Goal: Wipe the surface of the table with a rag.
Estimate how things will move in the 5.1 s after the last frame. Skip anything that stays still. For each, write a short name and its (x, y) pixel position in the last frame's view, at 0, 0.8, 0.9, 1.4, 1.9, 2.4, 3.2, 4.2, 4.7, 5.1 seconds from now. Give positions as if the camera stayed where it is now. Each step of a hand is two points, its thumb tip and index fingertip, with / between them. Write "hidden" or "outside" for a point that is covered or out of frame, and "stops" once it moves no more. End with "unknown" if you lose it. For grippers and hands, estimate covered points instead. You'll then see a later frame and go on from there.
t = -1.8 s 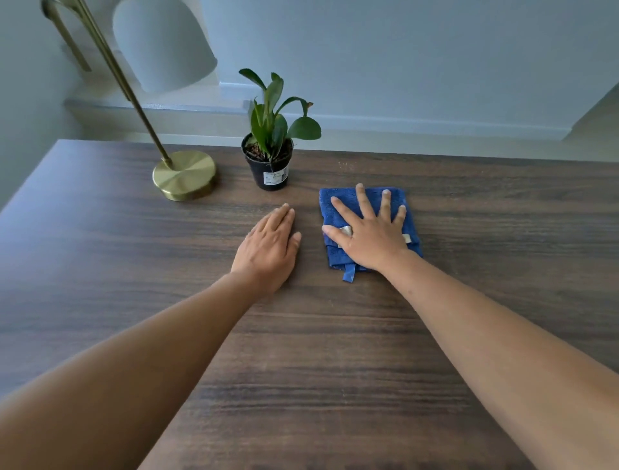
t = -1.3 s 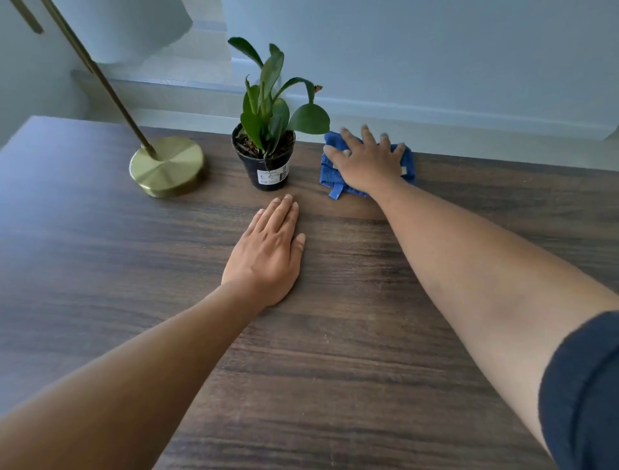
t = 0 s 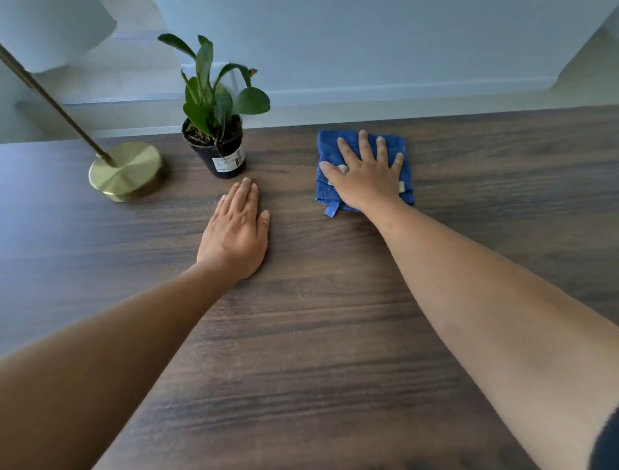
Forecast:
blue folded rag: (365, 171) (448, 341) (444, 309) (396, 155) (412, 142) (390, 203) (351, 333) (319, 139) (379, 277) (504, 442)
left hand: (264, 209)/(251, 182) (320, 237)/(306, 202) (320, 221)/(306, 189) (316, 195)/(300, 166) (317, 197)/(301, 167) (282, 204)/(267, 175) (223, 263)/(218, 229) (248, 227)/(243, 195) (257, 228)/(249, 198) (332, 270)/(319, 230)
right hand: (325, 162)/(343, 140) (389, 322)/(423, 279) (388, 290)/(421, 253) (356, 147)/(376, 126) (374, 132)/(399, 115) (341, 197)/(368, 170) (289, 319)/(332, 274) (280, 122)/(301, 114) (325, 270)/(356, 233) (435, 415)/(478, 360)

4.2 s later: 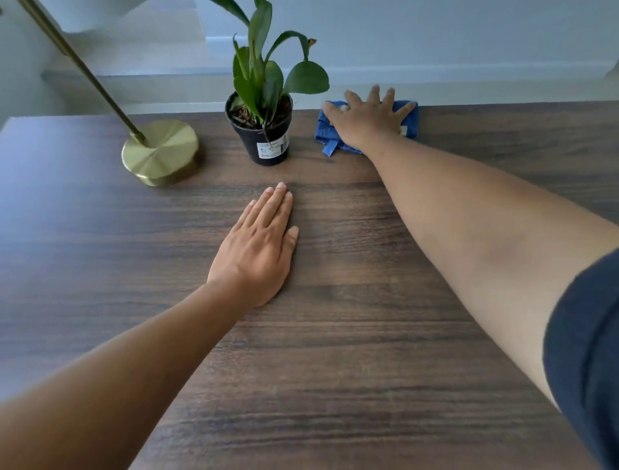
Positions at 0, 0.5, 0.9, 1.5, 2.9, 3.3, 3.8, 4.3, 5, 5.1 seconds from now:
blue folded rag: (368, 126) (441, 293) outside (499, 261) (448, 185) (553, 340) (357, 429) (294, 369) (298, 240) (291, 255)
left hand: (293, 225)/(286, 188) (303, 227)/(293, 191) (391, 283)/(375, 234) (357, 190)/(340, 158) (355, 176)/(340, 149) (351, 228)/(339, 190) (193, 315)/(185, 270) (143, 290)/(137, 252) (136, 274)/(128, 235) (134, 275)/(128, 235)
right hand: (327, 105)/(349, 96) (381, 281)/(414, 239) (513, 465)/(561, 401) (441, 241)/(474, 207) (408, 177)/(424, 147) (499, 323)/(527, 280) (286, 416)/(330, 349) (227, 364)/(264, 303) (244, 233)/(278, 196) (236, 247)/(271, 209)

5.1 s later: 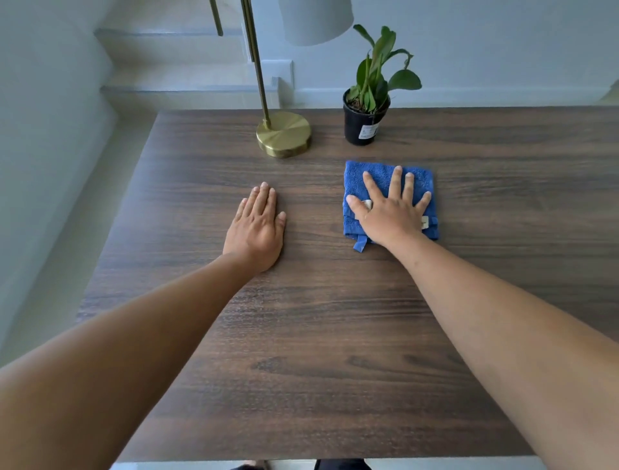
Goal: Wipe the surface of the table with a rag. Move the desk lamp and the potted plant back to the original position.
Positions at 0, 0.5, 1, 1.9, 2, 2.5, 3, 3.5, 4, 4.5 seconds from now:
blue folded rag: (390, 202) (295, 260) (214, 268) (222, 273) stops
brass desk lamp with white shade: (283, 132) (283, 132) (283, 132) (283, 132) (283, 132) (282, 132) (270, 135) (208, 137) stops
left hand: (280, 212)/(269, 188) (196, 213)/(201, 193) (161, 231)/(160, 205) (183, 213)/(176, 186) (192, 193)/(184, 169) (258, 117)/(255, 106) (253, 101)/(257, 107) (184, 109)/(188, 112) (184, 105)/(184, 108) (276, 116)/(278, 127)
right hand: (351, 195)/(369, 173) (242, 254)/(270, 222) (210, 254)/(224, 226) (253, 239)/(270, 209) (268, 223)/(287, 191) (265, 156)/(308, 116) (250, 154)/(294, 115) (186, 156)/(232, 116) (208, 148)/(248, 121) (349, 153)/(360, 146)

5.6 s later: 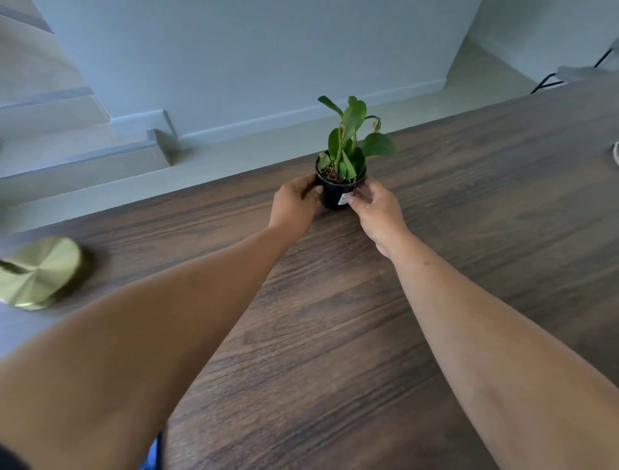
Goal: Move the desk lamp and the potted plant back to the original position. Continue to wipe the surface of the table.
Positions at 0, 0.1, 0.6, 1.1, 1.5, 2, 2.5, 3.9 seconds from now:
blue folded rag: (150, 455) (150, 455) (150, 455) (115, 431) (139, 414) (194, 349) (161, 224) (259, 223)
left hand: (317, 188)/(321, 175) (317, 188)/(312, 176) (186, 260)/(195, 239) (19, 462)/(23, 407) (46, 455)/(42, 399) (50, 363)/(44, 325) (52, 356)/(43, 320) (155, 273)/(140, 247)
right hand: (348, 198)/(352, 177) (352, 210)/(355, 187) (293, 269)/(286, 243) (78, 458)/(112, 394) (97, 449)/(142, 378) (100, 389)/(137, 329) (105, 234)/(117, 210) (215, 231)/(221, 206)

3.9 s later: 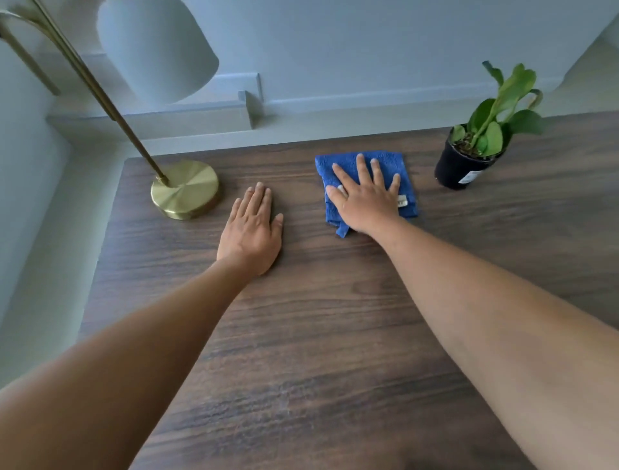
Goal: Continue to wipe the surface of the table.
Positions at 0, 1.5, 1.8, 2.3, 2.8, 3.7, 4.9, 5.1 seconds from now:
blue folded rag: (367, 188) (387, 164) (372, 205) (348, 159) (389, 224) (326, 411) (308, 402) (311, 402)
left hand: (277, 212)/(265, 187) (278, 213)/(265, 186) (278, 214)/(265, 188) (277, 213)/(265, 186) (281, 211)/(267, 187) (184, 335)/(176, 298) (209, 354)/(198, 309) (271, 379)/(254, 326)
right hand: (331, 186)/(338, 164) (355, 159)/(362, 142) (336, 201)/(345, 177) (313, 160)/(318, 139) (350, 219)/(359, 193) (270, 432)/(289, 363) (316, 386)/(329, 337) (323, 386)/(337, 334)

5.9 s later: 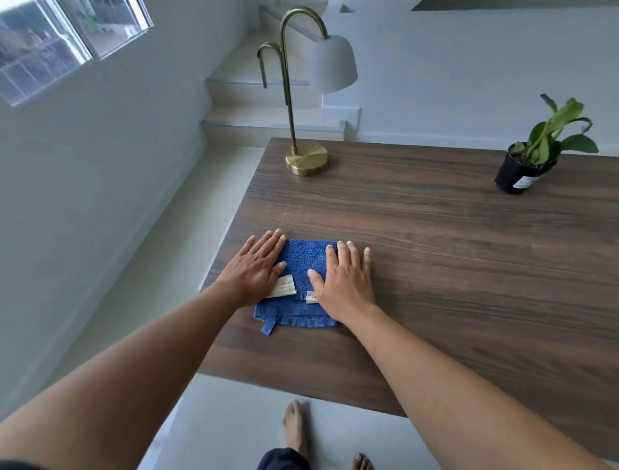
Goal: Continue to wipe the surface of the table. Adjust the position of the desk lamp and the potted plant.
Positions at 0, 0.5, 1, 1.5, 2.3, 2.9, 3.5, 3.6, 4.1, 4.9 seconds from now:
blue folded rag: (302, 282) (291, 272) stops
brass desk lamp with white shade: (307, 157) (307, 157) (306, 158) (329, 172) (384, 223) stops
green plant in black pot: (531, 159) (531, 159) (531, 159) (531, 159) (531, 159) (531, 159) (531, 159) (531, 159) (531, 159) (522, 194)
left hand: (283, 260)/(281, 232) (273, 178)/(267, 166) (294, 136)/(297, 144) (312, 148)/(317, 157) (363, 196)/(372, 206) (370, 204)/(367, 206) (485, 232)/(482, 234) (502, 228)/(494, 228) (507, 191)/(487, 170) (492, 223)/(492, 193)
right hand: (311, 268)/(332, 243) (321, 194)/(338, 175) (294, 172)/(328, 147) (317, 189)/(349, 165) (374, 246)/(409, 215) (391, 246)/(422, 220) (550, 265)/(568, 245) (565, 260)/(582, 240) (547, 191)/(558, 175) (513, 217)/(521, 201)

